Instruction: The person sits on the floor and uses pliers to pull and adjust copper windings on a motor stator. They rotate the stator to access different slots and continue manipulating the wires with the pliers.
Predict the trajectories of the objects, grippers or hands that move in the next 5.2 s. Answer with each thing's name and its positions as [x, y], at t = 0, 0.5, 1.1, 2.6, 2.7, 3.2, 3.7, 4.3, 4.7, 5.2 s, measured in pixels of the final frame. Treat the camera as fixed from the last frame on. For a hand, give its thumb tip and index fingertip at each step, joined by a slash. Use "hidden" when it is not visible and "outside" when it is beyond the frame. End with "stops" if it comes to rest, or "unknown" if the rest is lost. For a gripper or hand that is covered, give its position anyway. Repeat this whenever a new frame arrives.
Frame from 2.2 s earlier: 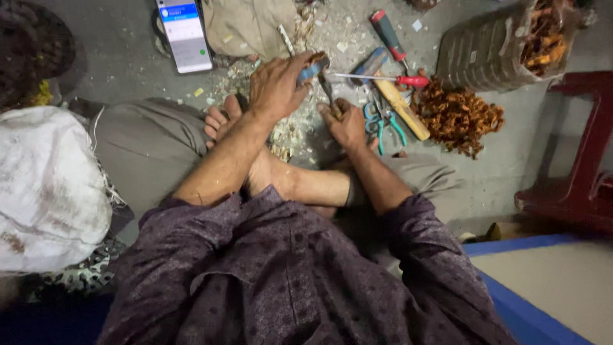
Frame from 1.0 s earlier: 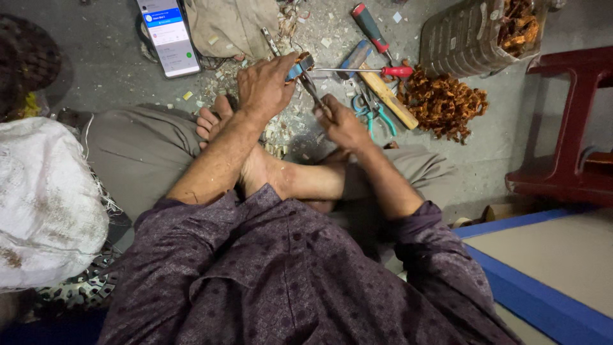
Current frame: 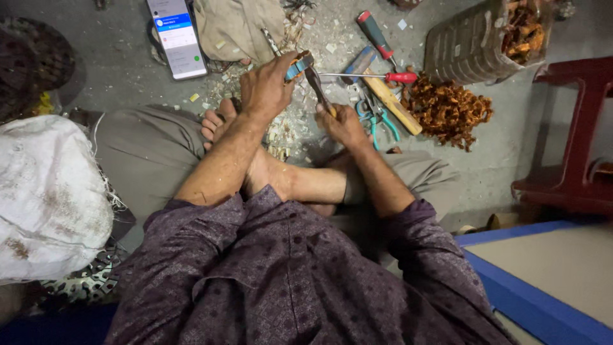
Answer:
copper-wound motor stator: [298, 65] [299, 70] [302, 75] [301, 71] [301, 71] [302, 75] [296, 66] [288, 58] [273, 54] [279, 49]
yellow-handled pliers: [323, 99] [320, 109] [320, 106] [322, 108] [322, 107] [320, 104] [324, 104] [325, 120] [309, 124] [309, 124]
left hand: [295, 79]/[297, 45] [296, 85]/[300, 48] [294, 90]/[302, 55] [295, 87]/[302, 52] [296, 86]/[302, 53] [296, 92]/[301, 57] [298, 75]/[295, 37] [302, 63]/[291, 30] [269, 40]/[258, 17] [268, 41]/[269, 19]
right hand: [307, 98]/[311, 112] [310, 121]/[309, 117] [306, 111]/[319, 97] [315, 119]/[314, 111] [311, 114]/[314, 109] [300, 114]/[318, 120] [307, 99]/[333, 101] [308, 122]/[320, 116] [365, 117]/[389, 112] [367, 117]/[393, 108]

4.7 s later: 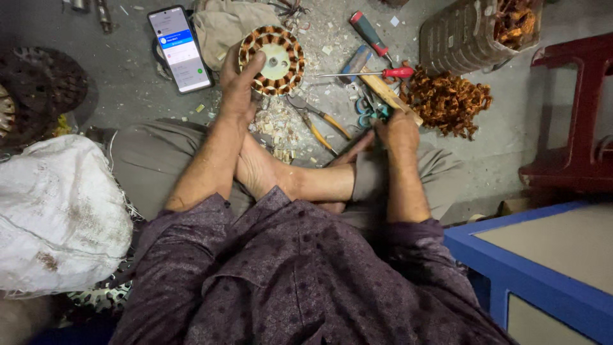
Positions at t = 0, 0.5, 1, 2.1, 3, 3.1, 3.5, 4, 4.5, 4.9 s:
copper-wound motor stator: [272, 61] [277, 56] [282, 58] [284, 69] [286, 70] [287, 71] [293, 78] [293, 82] [292, 68] [285, 67]
teal-handled needle-nose pliers: [376, 109] [377, 112] [378, 120] [328, 124] [327, 128] [327, 126] [331, 130] [315, 133] [300, 129] [328, 127]
left hand: [266, 48]/[254, 27] [266, 49]/[265, 28] [281, 63]/[270, 27] [282, 58]/[271, 35] [281, 57]/[270, 35] [286, 61]/[263, 40] [292, 65]/[281, 41] [292, 66]/[285, 40] [285, 61]/[273, 39] [280, 51]/[278, 34]
right hand: [366, 115]/[388, 108] [367, 114]/[392, 104] [363, 117]/[369, 112] [331, 137]/[339, 143] [332, 140]/[338, 148] [333, 139]/[340, 148] [329, 140]/[346, 152] [323, 132]/[325, 156] [315, 134]/[306, 152] [332, 139]/[343, 149]

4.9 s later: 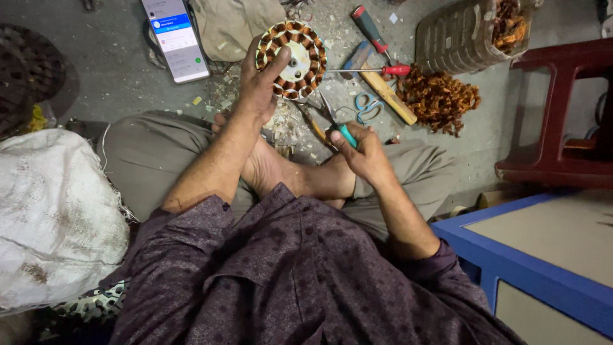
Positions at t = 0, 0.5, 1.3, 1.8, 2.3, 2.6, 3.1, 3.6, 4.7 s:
teal-handled needle-nose pliers: [336, 125] [337, 126] [317, 141] [317, 138] [314, 133] [317, 135] [338, 121] [341, 127] [324, 143]
left hand: [290, 45]/[284, 25] [303, 55]/[295, 32] [289, 50]/[264, 29] [297, 52]/[293, 26] [294, 59]/[284, 35] [290, 51]/[275, 23] [290, 43]/[279, 21] [298, 50]/[284, 26] [297, 54]/[277, 26]
right hand: [332, 136]/[342, 145] [330, 129]/[332, 146] [328, 144]/[310, 156] [328, 126]/[320, 147] [313, 132]/[309, 149] [316, 143]/[307, 145] [336, 133]/[332, 140] [338, 135]/[338, 146] [332, 150]/[317, 161]

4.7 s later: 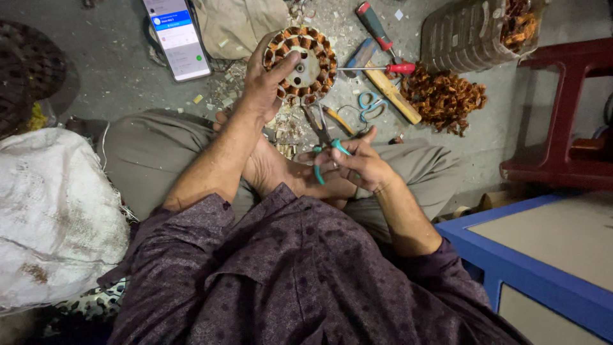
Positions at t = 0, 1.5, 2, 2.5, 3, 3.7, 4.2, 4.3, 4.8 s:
copper-wound motor stator: [300, 65] [297, 60] [305, 69] [299, 67] [302, 66] [304, 51] [291, 50] [293, 52] [303, 63]
teal-handled needle-nose pliers: [327, 143] [344, 128] [341, 132] [330, 142] [325, 140] [311, 130] [339, 118] [339, 118] [334, 130]
left hand: [300, 52]/[280, 22] [297, 46]/[283, 23] [308, 58]/[300, 35] [297, 60]/[268, 32] [304, 52]/[292, 22] [294, 58]/[289, 24] [288, 40]/[262, 19] [290, 40]/[275, 14] [299, 57]/[295, 32]
right hand: [334, 150]/[319, 160] [339, 141]/[335, 143] [339, 135]/[329, 144] [341, 151]/[324, 163] [339, 134]/[321, 156] [315, 134]/[305, 150] [334, 132]/[329, 123] [334, 130]/[327, 121] [334, 126]/[324, 140]

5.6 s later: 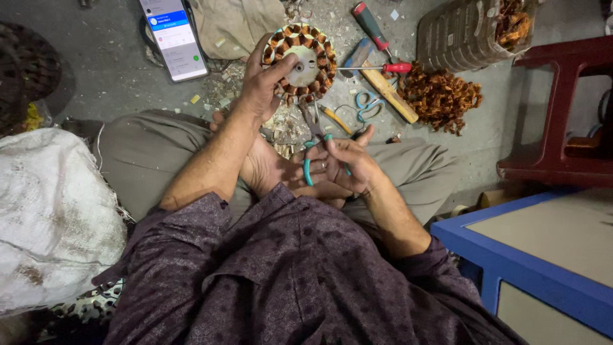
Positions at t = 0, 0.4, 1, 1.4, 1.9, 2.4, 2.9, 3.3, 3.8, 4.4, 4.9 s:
copper-wound motor stator: [300, 63] [300, 63] [293, 54] [294, 59] [300, 68] [303, 70] [296, 64] [301, 66] [296, 51] [294, 60] [297, 62]
teal-handled needle-nose pliers: [318, 139] [318, 137] [307, 133] [338, 124] [338, 128] [326, 144] [318, 138] [320, 138] [304, 132] [339, 125] [340, 123]
left hand: [298, 57]/[274, 27] [298, 54]/[289, 24] [294, 49]/[270, 19] [293, 44]/[280, 17] [304, 57]/[294, 28] [297, 62]/[286, 28] [295, 56]/[270, 27] [303, 54]/[292, 21] [290, 41]/[275, 12] [295, 42]/[282, 16] [300, 48]/[283, 19]
right hand: [333, 141]/[311, 155] [323, 133]/[316, 154] [307, 145]/[298, 156] [331, 139]/[327, 136] [331, 136]/[334, 144] [341, 137]/[326, 165] [333, 140]/[310, 155] [317, 140]/[319, 161] [308, 138]/[295, 147] [334, 139]/[330, 141] [333, 135]/[330, 141]

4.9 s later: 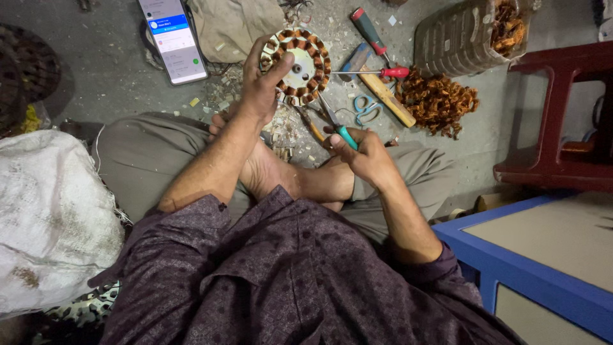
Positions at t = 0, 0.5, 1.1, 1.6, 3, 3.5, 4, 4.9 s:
copper-wound motor stator: [296, 66] [303, 78] [298, 69] [300, 72] [302, 70] [298, 68] [299, 66] [291, 57]
teal-handled needle-nose pliers: [338, 127] [328, 150] [319, 142] [319, 142] [332, 135] [324, 146] [318, 141] [333, 132]
left hand: [299, 52]/[282, 24] [305, 67]/[290, 31] [299, 57]/[281, 24] [301, 60]/[282, 29] [304, 61]/[295, 31] [297, 58]/[284, 24] [298, 60]/[276, 26] [288, 45]/[263, 22]
right hand: [331, 138]/[329, 144] [335, 136]/[322, 158] [339, 144]/[309, 159] [325, 136]/[319, 160] [338, 135]/[327, 148] [334, 153]/[315, 161] [333, 132]/[323, 158] [331, 144]/[321, 144]

